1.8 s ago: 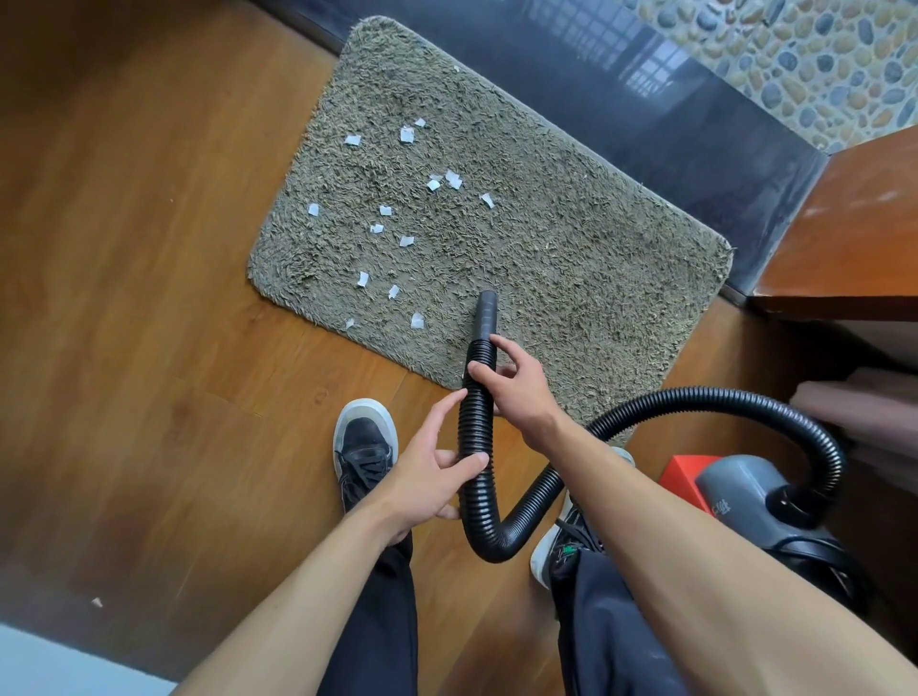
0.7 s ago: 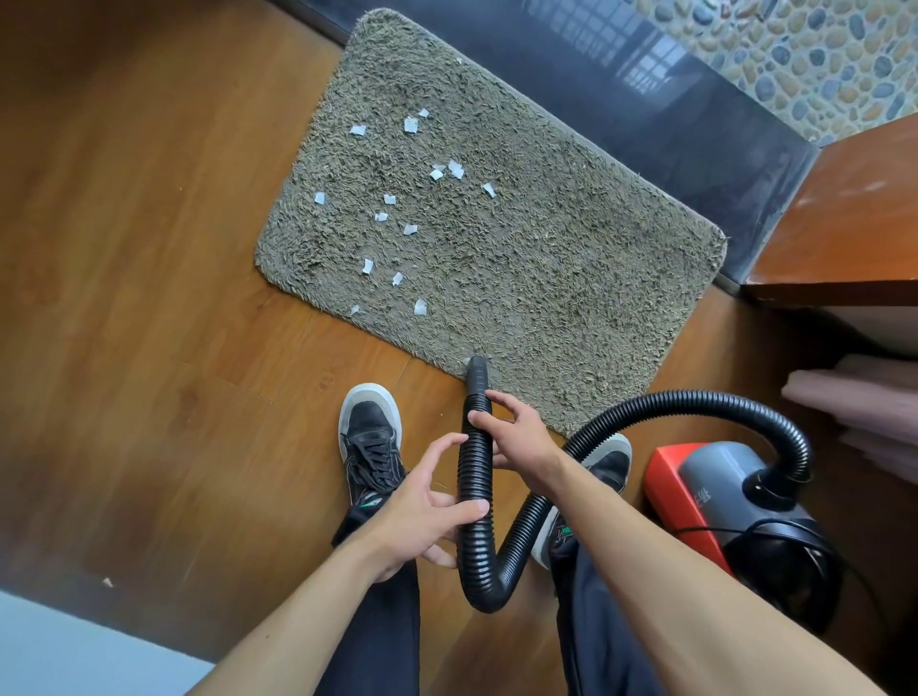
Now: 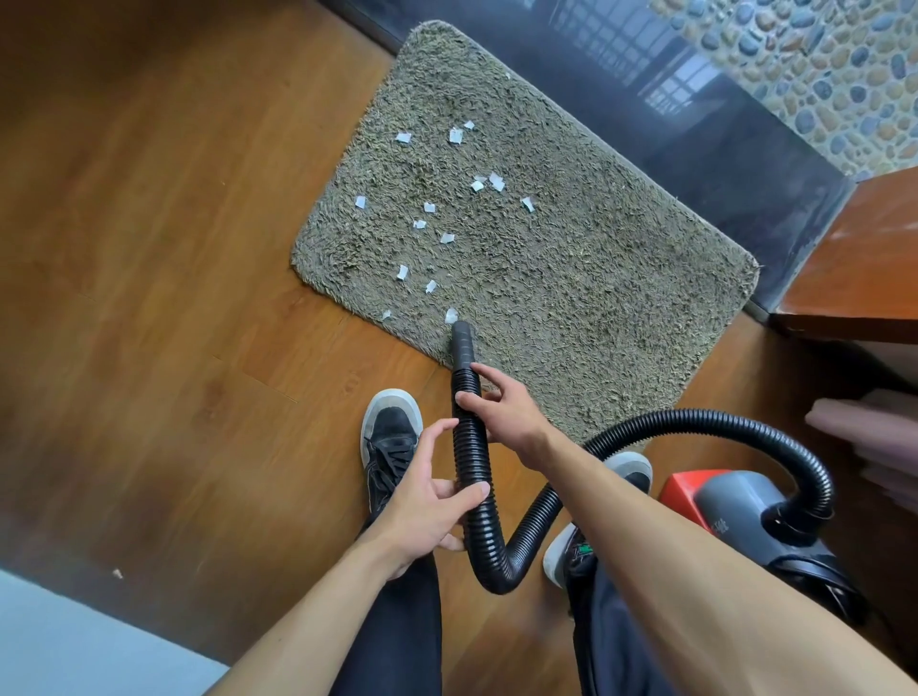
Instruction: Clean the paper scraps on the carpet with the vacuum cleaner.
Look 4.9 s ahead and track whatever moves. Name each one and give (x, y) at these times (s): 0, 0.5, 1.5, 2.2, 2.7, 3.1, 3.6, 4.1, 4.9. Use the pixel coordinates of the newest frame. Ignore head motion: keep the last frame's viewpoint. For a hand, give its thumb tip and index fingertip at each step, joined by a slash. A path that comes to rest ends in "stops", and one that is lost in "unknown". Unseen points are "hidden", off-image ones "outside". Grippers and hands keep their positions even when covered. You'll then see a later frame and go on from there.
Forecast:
black ribbed vacuum hose with nozzle: (483, 531) (467, 510) (438, 477) (454, 505) (444, 515) (431, 506) (422, 472) (440, 451) (477, 426)
left hand: (489, 484)/(464, 418) (473, 462)/(448, 397) (431, 428)/(404, 374) (456, 455)/(434, 393) (435, 472)/(406, 413) (420, 458)/(387, 399) (417, 422)/(395, 363) (445, 395)/(430, 334) (487, 363)/(467, 300)
right hand: (457, 396)/(466, 363) (445, 378)/(455, 342) (393, 350)/(405, 314) (431, 373)/(440, 339) (401, 389)/(405, 351) (386, 378)/(390, 340) (394, 339)/(406, 303) (418, 314)/(435, 283) (455, 294)/(460, 263)

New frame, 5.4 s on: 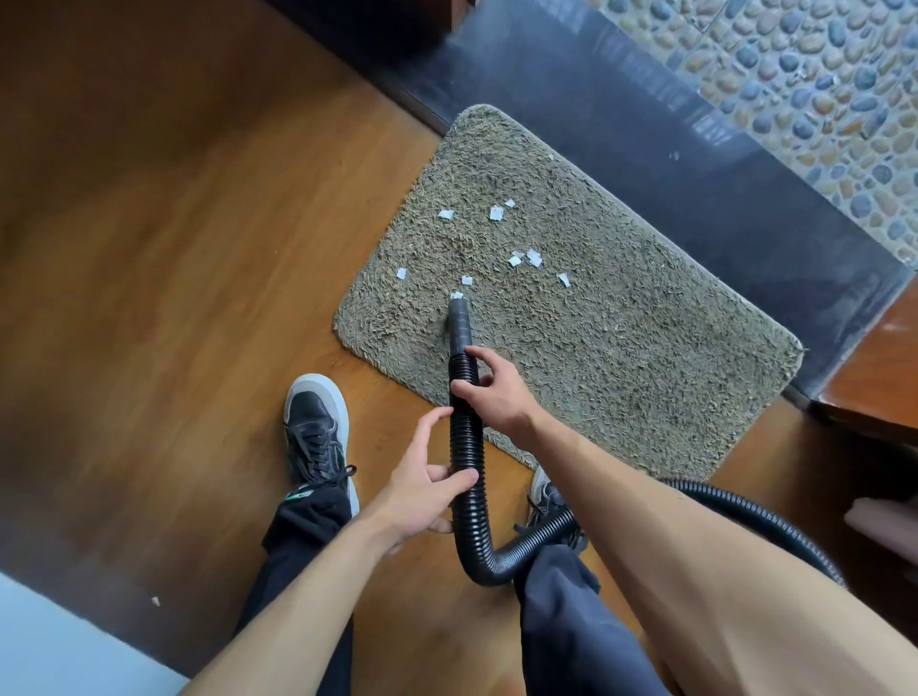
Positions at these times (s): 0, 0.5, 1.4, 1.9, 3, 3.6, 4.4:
black ribbed vacuum hose with nozzle: (470, 522) (475, 502) (404, 488) (391, 483) (424, 430) (441, 425) (458, 417)
left hand: (477, 471)/(460, 408) (482, 448)/(467, 385) (405, 432)/(387, 375) (395, 430)/(379, 368) (431, 367)/(416, 311) (454, 363)/(444, 305) (477, 354)/(469, 296)
right hand: (452, 387)/(461, 351) (459, 362)/(474, 328) (385, 353)/(399, 314) (375, 348)/(396, 310) (416, 286)/(438, 252) (444, 285)/(467, 255) (468, 276)/(490, 251)

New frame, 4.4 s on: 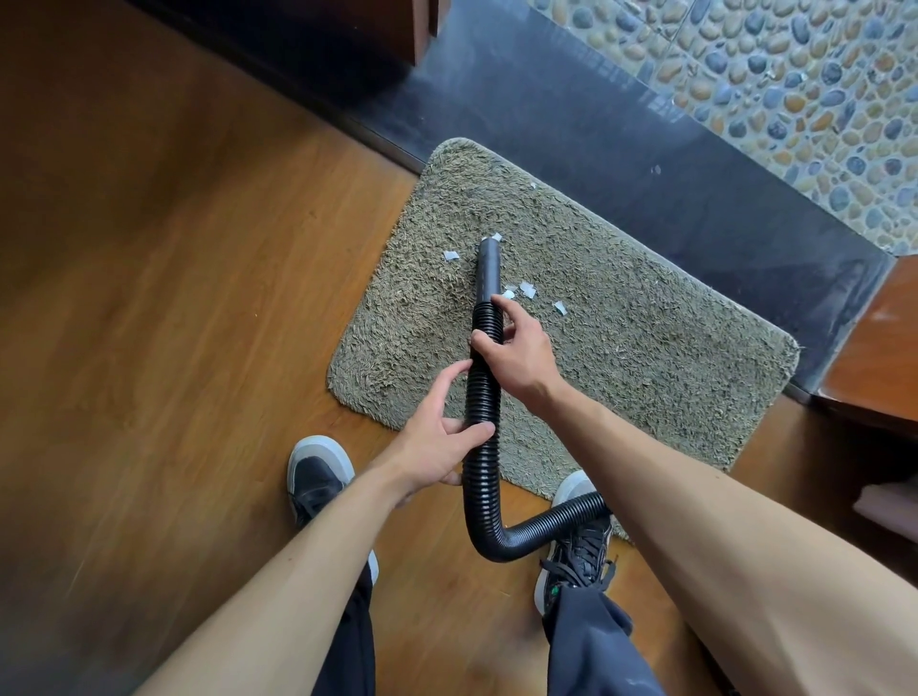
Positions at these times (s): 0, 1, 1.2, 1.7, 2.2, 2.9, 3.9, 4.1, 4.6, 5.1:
black ribbed vacuum hose with nozzle: (482, 488) (458, 503) (465, 503) (468, 507) (462, 502) (467, 511) (468, 494) (478, 484) (488, 482) (481, 543)
left hand: (494, 423)/(476, 358) (461, 440)/(439, 377) (472, 439)/(453, 374) (476, 445)/(457, 380) (470, 438)/(451, 372) (475, 450)/(453, 384) (478, 431)/(462, 365) (490, 419)/(474, 352) (503, 417)/(486, 350) (496, 481)/(483, 410)
right hand: (470, 332)/(487, 299) (433, 350)/(447, 311) (447, 348)/(463, 310) (450, 353)/(464, 314) (444, 344)/(460, 307) (447, 356)/(460, 316) (460, 336)/(477, 301) (473, 325)/(490, 291) (480, 328)/(495, 294) (475, 388)/(491, 353)

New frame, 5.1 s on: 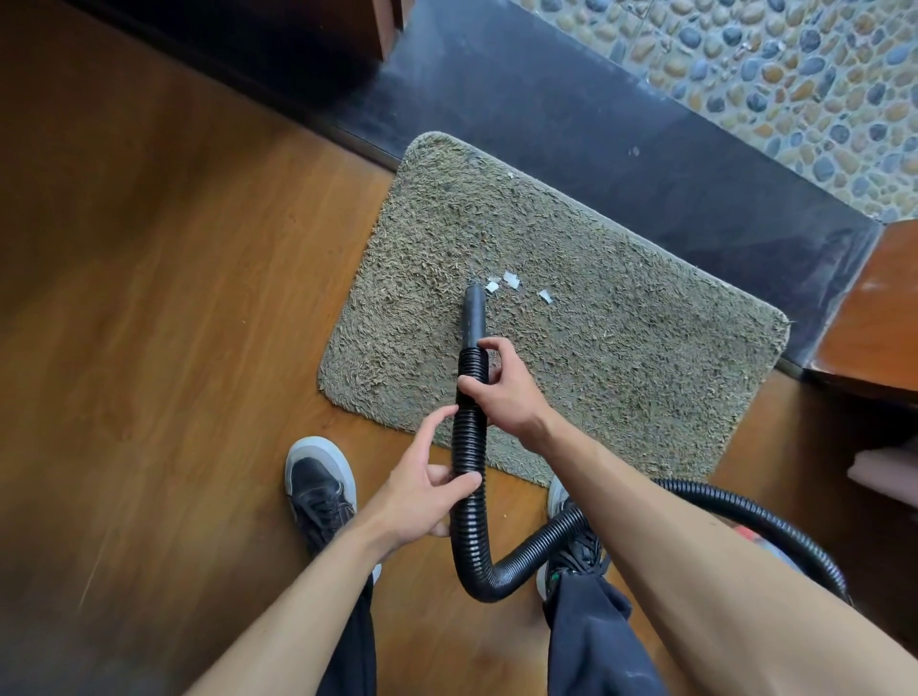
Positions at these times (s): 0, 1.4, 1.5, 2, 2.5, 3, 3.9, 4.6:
black ribbed vacuum hose with nozzle: (469, 534) (486, 522) (486, 527) (504, 527) (523, 516) (571, 496) (545, 460) (515, 415)
left hand: (480, 472)/(464, 403) (506, 459)/(493, 390) (506, 466)/(493, 396) (531, 465)/(527, 399) (560, 452)/(563, 387) (624, 430)/(628, 367) (574, 383)/(566, 323) (528, 344)/(513, 283)
right hand: (459, 382)/(474, 346) (488, 368)/(504, 335) (484, 373)/(499, 339) (521, 374)/(538, 345) (561, 364)/(576, 338) (615, 348)/(637, 322) (560, 297)/(577, 268) (508, 259)/(518, 226)

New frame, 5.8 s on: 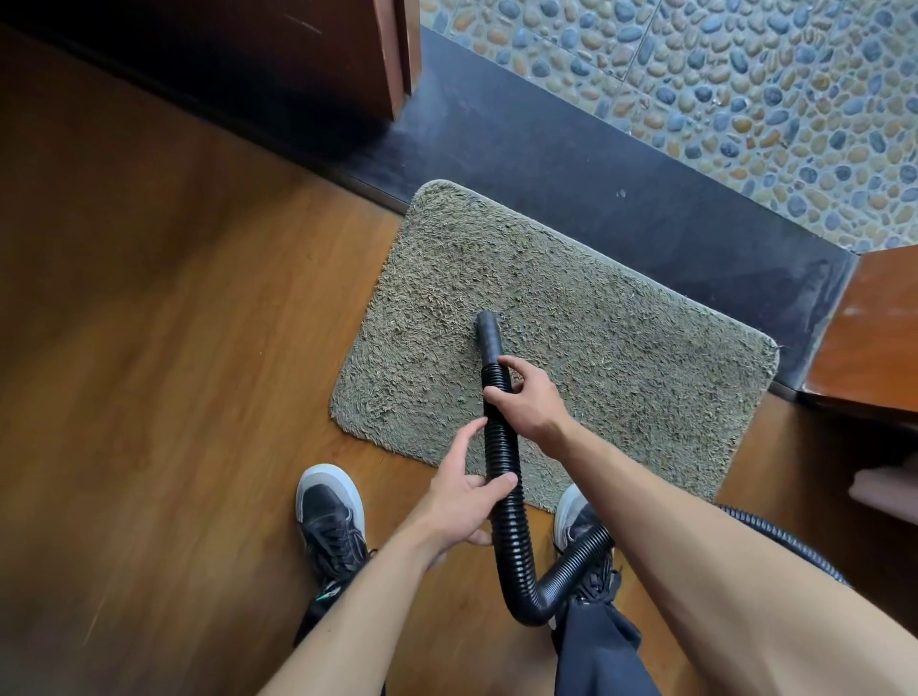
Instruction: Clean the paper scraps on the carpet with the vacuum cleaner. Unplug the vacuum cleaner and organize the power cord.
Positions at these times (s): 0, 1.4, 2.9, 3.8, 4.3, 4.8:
black ribbed vacuum hose with nozzle: (512, 544) outside outside outside stops
left hand: (515, 474)/(491, 415) (673, 600)/(723, 498) outside outside outside outside
right hand: (485, 393)/(494, 361) (715, 457)/(760, 414) outside outside outside outside

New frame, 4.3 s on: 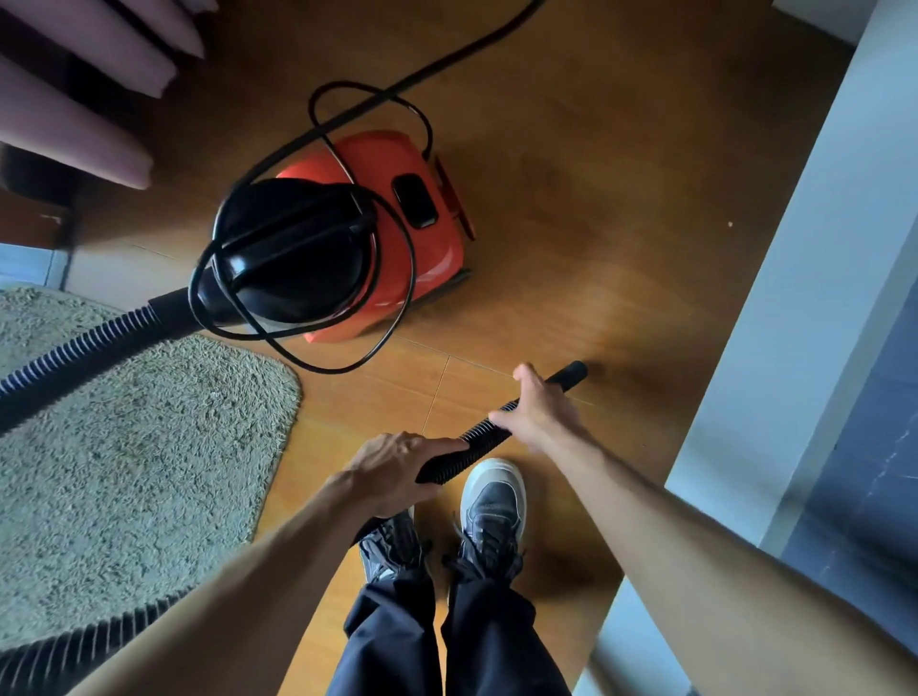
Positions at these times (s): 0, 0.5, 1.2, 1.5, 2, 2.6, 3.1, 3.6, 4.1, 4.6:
black ribbed vacuum hose with nozzle: (366, 530) (436, 459) (430, 498) (249, 659) outside outside outside outside outside hidden
left hand: (442, 476)/(469, 425) (444, 470)/(470, 419) (447, 495)/(467, 438) (444, 544)/(471, 485) (409, 576)/(438, 528) (397, 577)/(413, 539) (441, 674)/(425, 572) unknown
right hand: (494, 410)/(515, 381) (431, 274)/(406, 185) (490, 433)/(519, 405) (478, 482)/(520, 439) (478, 504)/(538, 460) (462, 514)/(516, 476) (538, 617)/(579, 534) unknown

